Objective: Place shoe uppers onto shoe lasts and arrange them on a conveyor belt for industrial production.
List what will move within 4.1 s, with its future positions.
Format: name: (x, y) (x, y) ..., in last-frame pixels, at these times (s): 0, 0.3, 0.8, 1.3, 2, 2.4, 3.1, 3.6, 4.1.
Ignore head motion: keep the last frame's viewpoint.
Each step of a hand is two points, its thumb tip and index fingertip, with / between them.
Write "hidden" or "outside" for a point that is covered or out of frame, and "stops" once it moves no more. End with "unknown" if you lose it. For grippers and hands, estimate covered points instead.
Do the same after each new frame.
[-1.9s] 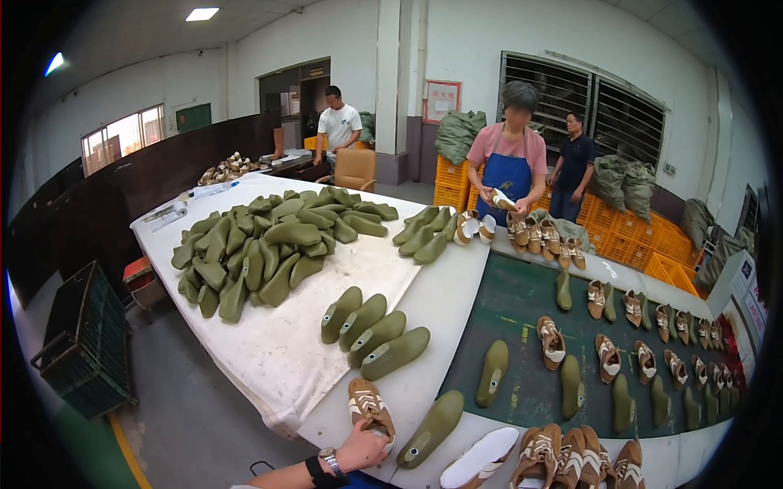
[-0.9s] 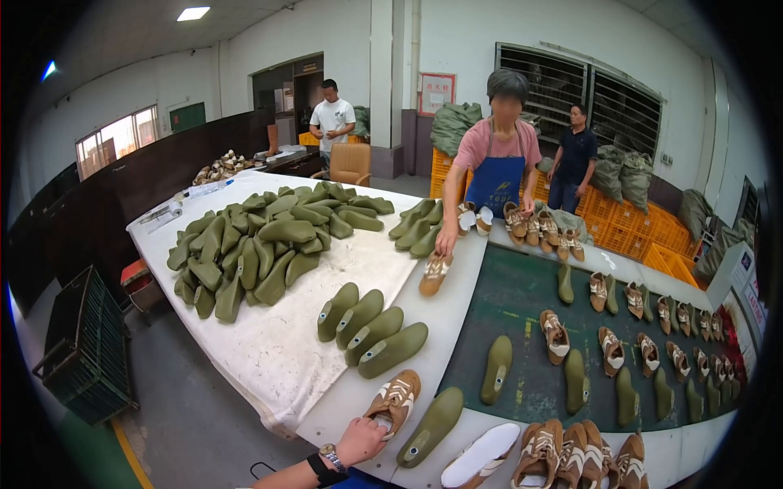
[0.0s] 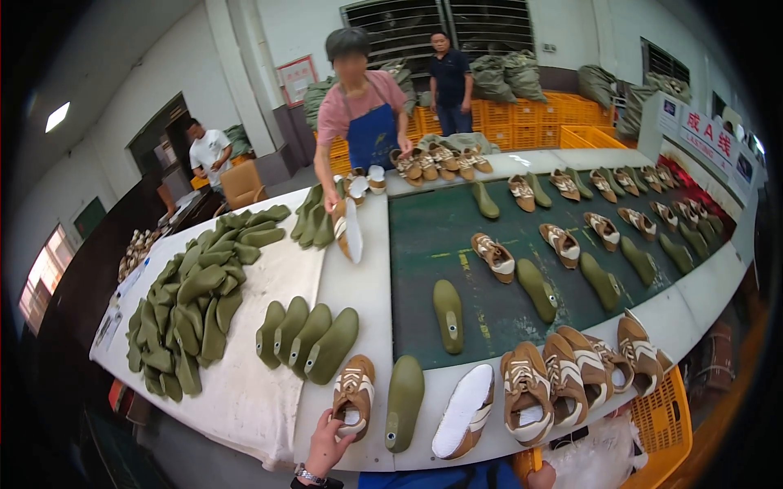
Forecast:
brown and white shoe upper: (354, 396) (391, 327) (420, 262) (411, 266) stops
brown and white shoe upper: (347, 230) (347, 230) (347, 230) (338, 278) (368, 399) (369, 411) (371, 400) (378, 406) (389, 409)
left hand: (354, 437)/(344, 425) (376, 371)/(368, 356) (422, 288)/(413, 281) (346, 292)/(333, 278) (372, 417)/(361, 392) (388, 438)/(362, 403) (383, 429)/(354, 404) (378, 436)/(382, 424) (387, 437)/(394, 424)
right hand: (533, 472)/(538, 465) (533, 473)/(536, 467) (526, 477)/(533, 474) (524, 475)/(530, 474) (522, 481)/(526, 464) (397, 450)/(392, 419) (405, 431)/(399, 408) (410, 435)/(409, 418) (418, 429)/(419, 419)

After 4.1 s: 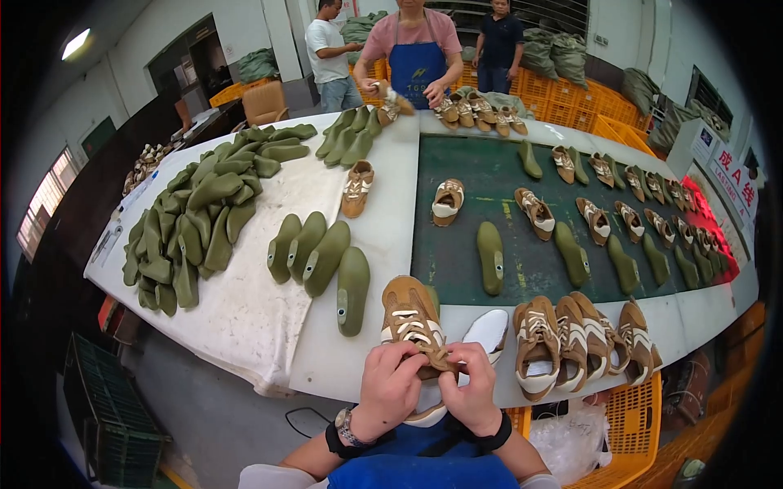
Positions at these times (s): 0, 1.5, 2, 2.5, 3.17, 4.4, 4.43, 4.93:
brown and white shoe upper: (414, 342) (491, 333) (489, 349) (483, 345) stops
brown and white shoe upper: hidden (316, 175) (316, 175) (316, 175) (316, 175) (342, 163) (343, 163) (367, 154)
pair of brown and white shoe uppers: (357, 188) (357, 188) (357, 188) (357, 188) (357, 188) (374, 191) (374, 188) (374, 183)
left hand: (411, 373)/(425, 358) (421, 360)/(414, 325) (415, 356)/(407, 326) (359, 299)/(347, 278) (355, 208)/(328, 188) (383, 213)/(355, 198) (381, 212)/(355, 198) (362, 195)/(350, 185)
right hand: (446, 368)/(452, 356) (512, 352)/(503, 345) (505, 359)/(507, 346) (557, 402)/(560, 396) (510, 443)/(518, 449) (504, 439)/(510, 441) (504, 440)/(509, 441) (495, 440)/(502, 440)

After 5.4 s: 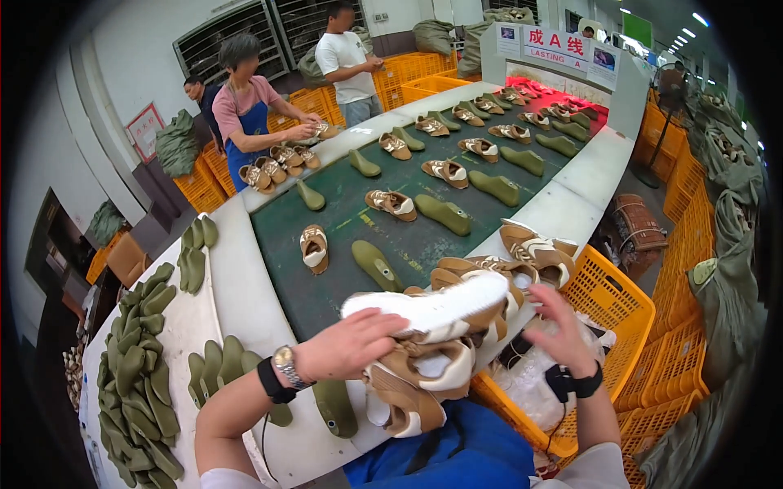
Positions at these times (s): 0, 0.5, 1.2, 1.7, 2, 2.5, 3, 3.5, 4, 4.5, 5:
brown and white shoe upper: (428, 308) (493, 281) (491, 277) (410, 317) (241, 392) (253, 390) (261, 385) (275, 383) (260, 384) (269, 382) (281, 386)
pair of brown and white shoe uppers: (422, 363) (440, 328) (426, 327) (394, 347) (412, 331) stops
left hand: (374, 358)/(384, 342) (402, 331)/(431, 301) (400, 374)/(406, 345) (400, 388)/(375, 334) (330, 391)/(287, 354) (334, 399)/(301, 368) (346, 395)/(342, 375) (351, 399)/(359, 397) (334, 394)/(321, 376) (340, 389)/(322, 375) (338, 390)/(300, 367)
right hand: (524, 335)/(530, 292) (498, 331)/(508, 306) (504, 313)/(517, 283) (473, 383)/(468, 325) (364, 408)/(374, 345) (375, 381)/(363, 355) (372, 380)/(364, 351) (380, 372)/(364, 359) (376, 384)/(357, 368) (368, 386)/(353, 374) (374, 400)/(363, 403)

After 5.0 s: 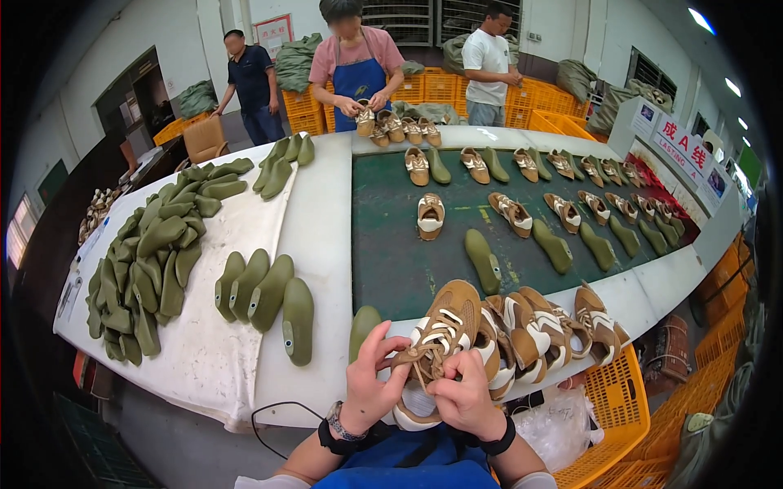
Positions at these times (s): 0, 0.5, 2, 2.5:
brown and white shoe upper: (438, 346) (432, 332) (554, 331) (578, 344)
olive green shoe last: (297, 320) (297, 320) (294, 320) (359, 267)
left hand: (406, 363)/(386, 324) (402, 362)/(399, 340) (292, 332)/(275, 312) (356, 272)/(356, 255)
right hand: (436, 387)/(429, 387) (458, 359)/(465, 342) (590, 387)/(585, 381) (605, 394)/(601, 385)

